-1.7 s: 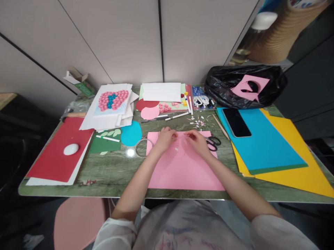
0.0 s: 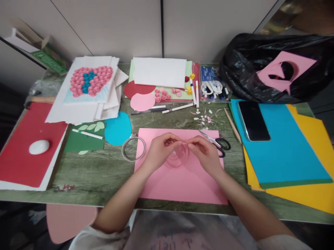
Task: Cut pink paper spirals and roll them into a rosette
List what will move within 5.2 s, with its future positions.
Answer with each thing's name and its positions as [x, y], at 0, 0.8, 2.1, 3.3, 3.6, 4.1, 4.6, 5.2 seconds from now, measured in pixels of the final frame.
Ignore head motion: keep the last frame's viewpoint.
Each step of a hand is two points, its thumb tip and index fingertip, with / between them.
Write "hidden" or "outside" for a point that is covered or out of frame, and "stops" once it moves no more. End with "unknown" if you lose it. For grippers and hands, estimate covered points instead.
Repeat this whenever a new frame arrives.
left hand: [182, 142]/[181, 143] [182, 146]/[184, 146] [185, 144]/[185, 144] [185, 145]/[187, 144] stops

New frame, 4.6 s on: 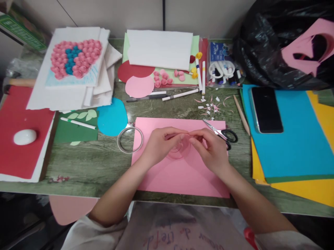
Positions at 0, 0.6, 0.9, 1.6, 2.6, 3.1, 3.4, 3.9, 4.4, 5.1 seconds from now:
right hand: [190, 139]/[189, 137] [191, 138]/[191, 139] [191, 138]/[190, 139] [191, 139]/[191, 141] [191, 139]/[190, 139] [193, 139]/[190, 140] [192, 139]/[191, 139] [192, 140]/[192, 141] stops

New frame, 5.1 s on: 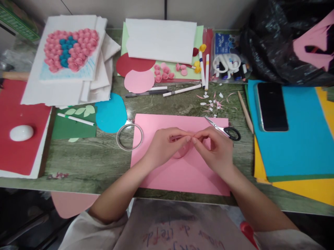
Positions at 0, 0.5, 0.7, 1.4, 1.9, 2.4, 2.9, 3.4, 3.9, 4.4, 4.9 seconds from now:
left hand: [192, 139]/[194, 138] [193, 139]/[195, 138] [193, 139]/[195, 139] [195, 141]/[197, 142] [196, 141]/[200, 143] [192, 150]/[204, 143] [198, 149]/[204, 142] [201, 154]/[209, 148] [206, 162]/[217, 147] [210, 170]/[225, 154] [207, 170]/[233, 164]
right hand: [194, 138]/[195, 140] [194, 138]/[195, 140] [194, 137]/[197, 138] [193, 141]/[199, 135] [193, 142]/[200, 137] [193, 142]/[201, 138] [194, 140]/[212, 143] [191, 142]/[206, 143] [194, 144]/[205, 139] [194, 151]/[200, 139] [200, 150]/[203, 143]

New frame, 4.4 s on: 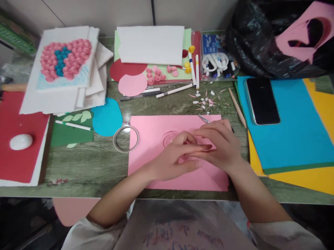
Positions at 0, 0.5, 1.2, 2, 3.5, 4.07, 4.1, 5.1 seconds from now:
pink paper spiral: [175, 142] [175, 150] [182, 154] stops
left hand: [202, 165]/[216, 149] [200, 165]/[223, 157] [191, 155]/[187, 153] [180, 146]/[188, 133] [192, 150]/[190, 141] [194, 152]/[194, 146] [195, 152]/[195, 146] [189, 142]/[192, 139]
right hand: [187, 148]/[191, 136] [192, 146]/[193, 140] [178, 153]/[177, 131] [187, 143]/[187, 140] [189, 141]/[194, 145] [188, 142]/[200, 145] [188, 143]/[201, 146] [192, 138]/[200, 140]

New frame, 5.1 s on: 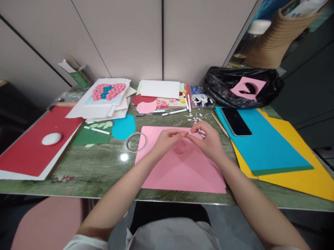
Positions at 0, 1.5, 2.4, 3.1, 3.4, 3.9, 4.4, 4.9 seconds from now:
left hand: [186, 134]/[188, 135] [187, 138]/[190, 129] [192, 141]/[193, 137] [185, 132]/[187, 126] [184, 130]/[185, 124] [185, 131]/[183, 120] [186, 133]/[186, 125] [192, 139]/[191, 129]
right hand: [188, 134]/[193, 134] [186, 136]/[193, 137] [186, 140]/[193, 136] [186, 136]/[188, 131] [186, 136]/[186, 135] [188, 133]/[190, 133] [186, 136]/[193, 135] [187, 138]/[192, 136]

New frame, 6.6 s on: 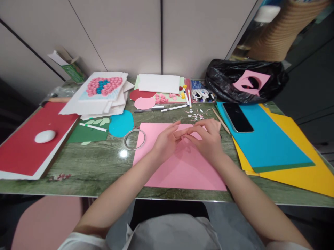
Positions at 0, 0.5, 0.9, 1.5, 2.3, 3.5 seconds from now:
left hand: [179, 125]/[183, 121] [191, 135]/[186, 121] [191, 138]/[189, 125] [188, 137]/[188, 124] [186, 136]/[187, 124] [189, 135]/[187, 128]
right hand: [186, 133]/[190, 134] [191, 131]/[193, 133] [190, 133]/[193, 137] [189, 135]/[185, 132] [190, 135]/[184, 127] [188, 134]/[182, 125]

